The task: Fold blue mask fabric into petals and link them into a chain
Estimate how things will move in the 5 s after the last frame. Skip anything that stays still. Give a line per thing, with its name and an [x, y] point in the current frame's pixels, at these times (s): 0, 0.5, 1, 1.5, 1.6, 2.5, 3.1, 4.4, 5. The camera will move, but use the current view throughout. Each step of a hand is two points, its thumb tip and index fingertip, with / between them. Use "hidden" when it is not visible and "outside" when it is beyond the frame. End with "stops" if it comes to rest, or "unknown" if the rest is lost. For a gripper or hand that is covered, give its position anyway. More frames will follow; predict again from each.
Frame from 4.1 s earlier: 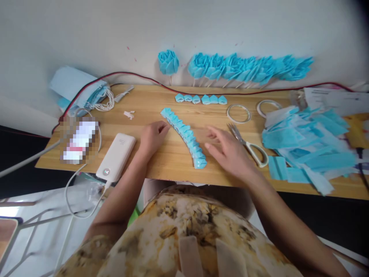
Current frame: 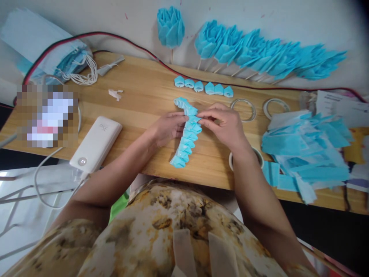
left hand: [191, 117]/[197, 118] [190, 118]/[195, 119] [188, 114]/[193, 115] [193, 115]/[197, 114] [192, 113]/[196, 115] [193, 123]/[192, 111] [192, 123]/[191, 109] [191, 121]/[189, 110] [188, 119]/[186, 110]
right hand: [197, 120]/[194, 117] [199, 119]/[195, 120] [200, 118]/[196, 120] [196, 118]/[201, 113] [196, 118]/[201, 110] [195, 116]/[195, 106] [197, 117]/[195, 105] [194, 122]/[191, 110] [195, 123]/[196, 120]

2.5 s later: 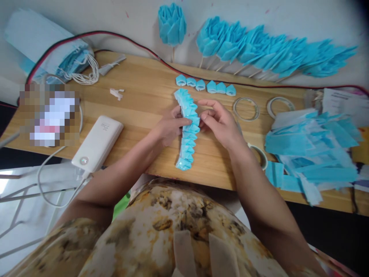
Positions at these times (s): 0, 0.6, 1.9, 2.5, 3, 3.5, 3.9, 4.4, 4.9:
left hand: [194, 122]/[194, 110] [193, 122]/[193, 109] [192, 120]/[191, 110] [190, 118]/[187, 109] [190, 119]/[188, 109] [190, 119]/[187, 109] [192, 121]/[191, 110] [193, 116]/[190, 112] [190, 110]/[188, 113]
right hand: [197, 115]/[197, 105] [199, 116]/[197, 104] [196, 121]/[192, 109] [197, 122]/[197, 120] [196, 122]/[197, 118] [196, 122]/[196, 120] [193, 120]/[197, 115] [197, 118]/[199, 116] [198, 119]/[195, 115]

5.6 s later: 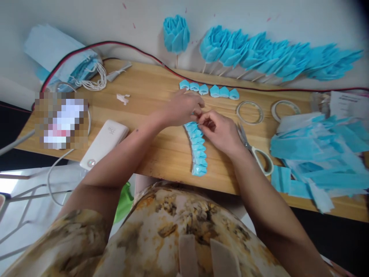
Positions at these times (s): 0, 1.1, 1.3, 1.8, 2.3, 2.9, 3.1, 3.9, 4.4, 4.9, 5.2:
chain of blue folded petals: [195, 137] [197, 138] [197, 138] [197, 139] [195, 139] [193, 135] [193, 135] [193, 137] [196, 143] [190, 146] [190, 148]
left hand: [196, 119]/[197, 117] [192, 115]/[193, 119] [193, 113]/[194, 119] [192, 121]/[202, 117] [195, 114]/[204, 110] [176, 128]/[186, 126] [175, 128]/[185, 129] [178, 122]/[187, 123] [188, 117]/[189, 121] stops
right hand: [200, 126]/[199, 126] [201, 129]/[197, 125] [198, 127]/[196, 121] [198, 128]/[196, 127] [199, 128]/[194, 128] [197, 129]/[192, 128] [197, 129]/[192, 129] [197, 130]/[193, 132] [197, 130]/[193, 132] [197, 133]/[194, 135] [197, 138]/[195, 138]

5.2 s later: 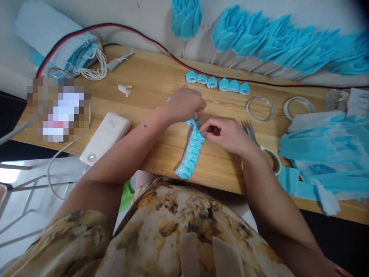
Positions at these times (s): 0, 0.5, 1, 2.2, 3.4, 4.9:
chain of blue folded petals: [194, 145] [201, 148] [202, 156] [210, 130] [209, 128] [207, 131]
single blue fabric petal: hidden hidden hidden [213, 104] [202, 105] [204, 98]
left hand: [193, 113]/[193, 115] [195, 111]/[194, 114] [198, 112]/[198, 108] [209, 101]/[203, 108] [205, 95]/[200, 102] [206, 97]/[196, 102]
right hand: [203, 134]/[201, 135] [208, 127]/[211, 126] [210, 136]/[213, 137] [215, 112]/[216, 111] [214, 115]/[211, 121] [213, 117]/[213, 120]

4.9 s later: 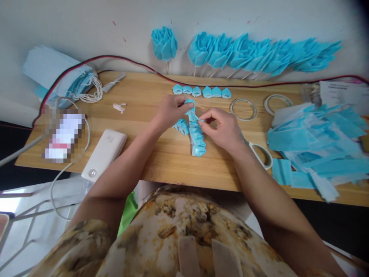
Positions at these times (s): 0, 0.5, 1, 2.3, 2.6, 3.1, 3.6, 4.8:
chain of blue folded petals: [197, 135] [193, 137] [199, 149] [204, 154] [200, 149] [200, 148] [201, 149] [196, 147]
single blue fabric petal: [190, 106] [182, 99] [176, 88] [178, 138] [178, 150] [182, 150] [184, 147] [181, 146]
left hand: [192, 106]/[183, 111] [186, 94]/[176, 104] [185, 79]/[175, 93] [180, 138]/[178, 142] [180, 151]/[179, 157] [183, 150]/[180, 155] [184, 147]/[182, 151] [181, 145]/[178, 153]
right hand: [200, 122]/[200, 125] [197, 124]/[198, 128] [193, 131]/[197, 125] [199, 135]/[205, 134] [190, 131]/[195, 131] [190, 128]/[194, 130] [190, 130]/[192, 131] [199, 150]/[194, 128]

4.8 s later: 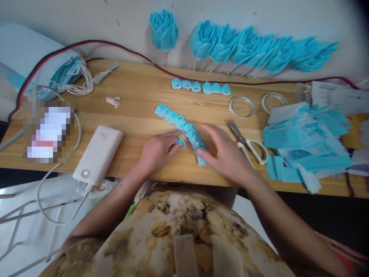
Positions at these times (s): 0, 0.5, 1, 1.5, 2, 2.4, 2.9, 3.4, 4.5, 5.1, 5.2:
chain of blue folded petals: [197, 145] [186, 126] [201, 129] stops
short chain of blue folded petals: [171, 117] [167, 116] [159, 100] stops
single blue fabric petal: [180, 143] [165, 134] [199, 99] [207, 114] [214, 110] [206, 116] [208, 119] [208, 120] [214, 117] [208, 112] [210, 112]
white-handled scissors: [243, 141] [243, 141] [243, 141] [243, 141] [243, 141] [243, 141] [243, 141] [243, 141] [244, 141] [245, 153] [238, 152]
left hand: [181, 143]/[177, 150] [167, 129]/[161, 148] [202, 88]/[189, 109] [210, 106]/[201, 117] [211, 104]/[204, 112] [203, 113]/[196, 122] [202, 117]/[196, 123] [211, 121]/[201, 125] [210, 117]/[200, 128] [214, 108]/[199, 125] [215, 108]/[200, 125]
right hand: [199, 147]/[195, 125] [188, 130]/[182, 107] [216, 80]/[201, 80] [213, 113]/[214, 102] [222, 110]/[223, 103] [226, 109]/[218, 107] [217, 115]/[217, 119] [216, 111]/[216, 119] [246, 156]/[246, 144] [255, 174]/[230, 151] [249, 166]/[221, 148]

